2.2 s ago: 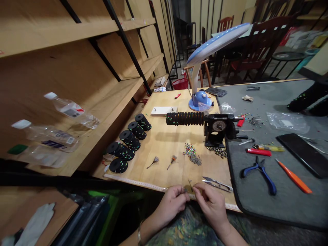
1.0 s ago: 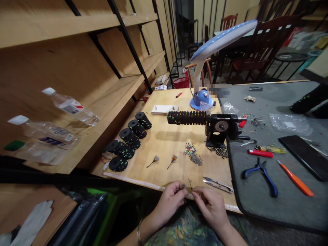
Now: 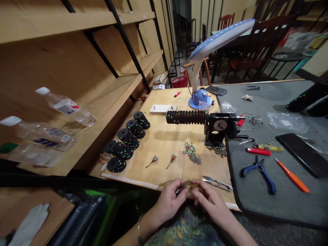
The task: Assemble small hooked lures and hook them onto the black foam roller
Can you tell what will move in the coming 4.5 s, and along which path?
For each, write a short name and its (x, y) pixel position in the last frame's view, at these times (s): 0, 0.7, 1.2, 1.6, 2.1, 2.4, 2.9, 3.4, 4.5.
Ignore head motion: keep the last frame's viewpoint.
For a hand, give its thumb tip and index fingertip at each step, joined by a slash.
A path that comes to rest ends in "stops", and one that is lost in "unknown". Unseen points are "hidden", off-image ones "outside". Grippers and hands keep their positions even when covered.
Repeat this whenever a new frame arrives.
thin silver bundle of tied hooks: (180, 190) (179, 188) (179, 200) (180, 201) (181, 202) (181, 202) (181, 201) (183, 201) (185, 200)
left hand: (187, 189)/(185, 194) (185, 188)/(181, 194) (186, 198)/(181, 204) (187, 200)/(181, 205) (187, 201)/(182, 205) (187, 201)/(181, 206) (188, 200)/(182, 205) (190, 201)/(185, 207) (191, 201)/(186, 207)
right hand: (194, 191)/(189, 184) (193, 193)/(194, 201) (195, 205)/(197, 214) (195, 208)/(194, 213) (199, 205)/(197, 208) (199, 204)/(197, 207) (198, 204)/(195, 207) (195, 205)/(190, 198) (194, 202)/(193, 207)

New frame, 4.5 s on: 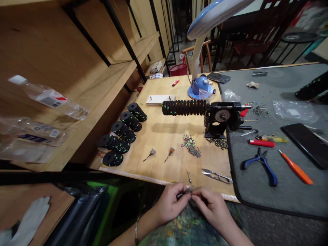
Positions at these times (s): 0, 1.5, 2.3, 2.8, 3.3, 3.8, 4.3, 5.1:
thin silver bundle of tied hooks: (183, 193) (181, 192) (181, 183) (170, 171) (184, 180) (182, 178) (185, 181) (176, 168)
left hand: (189, 195)/(184, 200) (188, 192)/(189, 195) (186, 184)/(185, 189) (175, 173)/(177, 173) (194, 184)/(193, 180) (191, 180)/(190, 185) (188, 183)/(188, 189) (174, 171)/(177, 168)
right hand: (193, 195)/(191, 200) (194, 193)/(192, 199) (196, 191)/(195, 197) (201, 186)/(203, 194) (200, 183)/(200, 190) (202, 183)/(199, 180) (189, 185)/(188, 183) (195, 179)/(197, 184)

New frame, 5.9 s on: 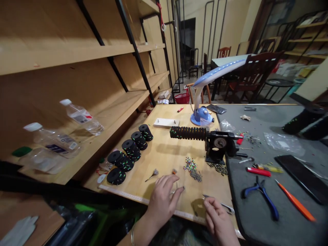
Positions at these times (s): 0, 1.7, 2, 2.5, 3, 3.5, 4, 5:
grey fan-shaped bundle of hooks: (154, 174) (157, 176) (175, 204) (187, 212) (187, 212) (185, 213) (182, 212) (185, 216)
left hand: (178, 188)/(179, 180) (158, 178)/(158, 176) (180, 208)/(179, 207) (191, 214)/(185, 219) (193, 215)/(185, 218) (193, 214)/(188, 218) (190, 214)/(186, 219) (193, 220)/(187, 224)
right hand: (206, 199)/(204, 205) (206, 203)/(205, 211) (191, 206)/(192, 212) (191, 209)/(192, 215) (191, 208)/(192, 215) (193, 209)/(194, 218) (190, 217)/(193, 230) (190, 214)/(191, 222)

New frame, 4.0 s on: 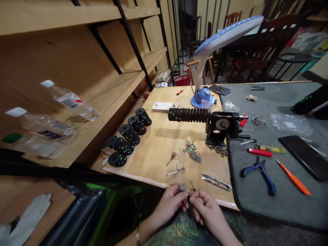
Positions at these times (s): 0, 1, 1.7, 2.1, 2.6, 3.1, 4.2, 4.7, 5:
left hand: (190, 192)/(186, 196) (192, 197)/(187, 200) (192, 195)/(187, 198) (188, 194)/(185, 197) (187, 195)/(183, 198) (188, 196)/(185, 199) (192, 199)/(187, 202) (196, 199)/(189, 201) (195, 192)/(191, 195)
right hand: (190, 194)/(193, 204) (190, 192)/(191, 198) (196, 190)/(196, 196) (189, 194)/(192, 204) (187, 193)/(191, 203) (188, 192)/(191, 201) (193, 187)/(194, 193) stops

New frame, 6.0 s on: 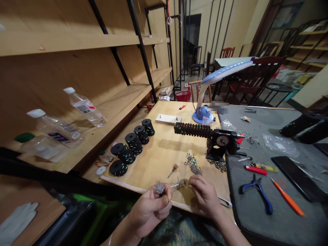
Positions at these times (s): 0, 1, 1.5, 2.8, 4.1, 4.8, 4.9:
grey fan-shaped bundle of hooks: (160, 189) (181, 187) (158, 171) (161, 171) stops
metal thread snips: (220, 200) (220, 200) (220, 200) (215, 196) (211, 209) (217, 208) (221, 202)
left hand: (169, 197)/(166, 199) (191, 193)/(188, 194) (156, 173)/(157, 172) (201, 194)/(197, 196) (199, 196)/(200, 200) (204, 203)/(205, 208) (204, 202)/(203, 206)
right hand: (192, 184)/(187, 187) (192, 199)/(192, 206) (199, 194)/(197, 197) (220, 202)/(212, 199) (212, 205)/(205, 220) (214, 204)/(212, 217) (215, 202)/(215, 208)

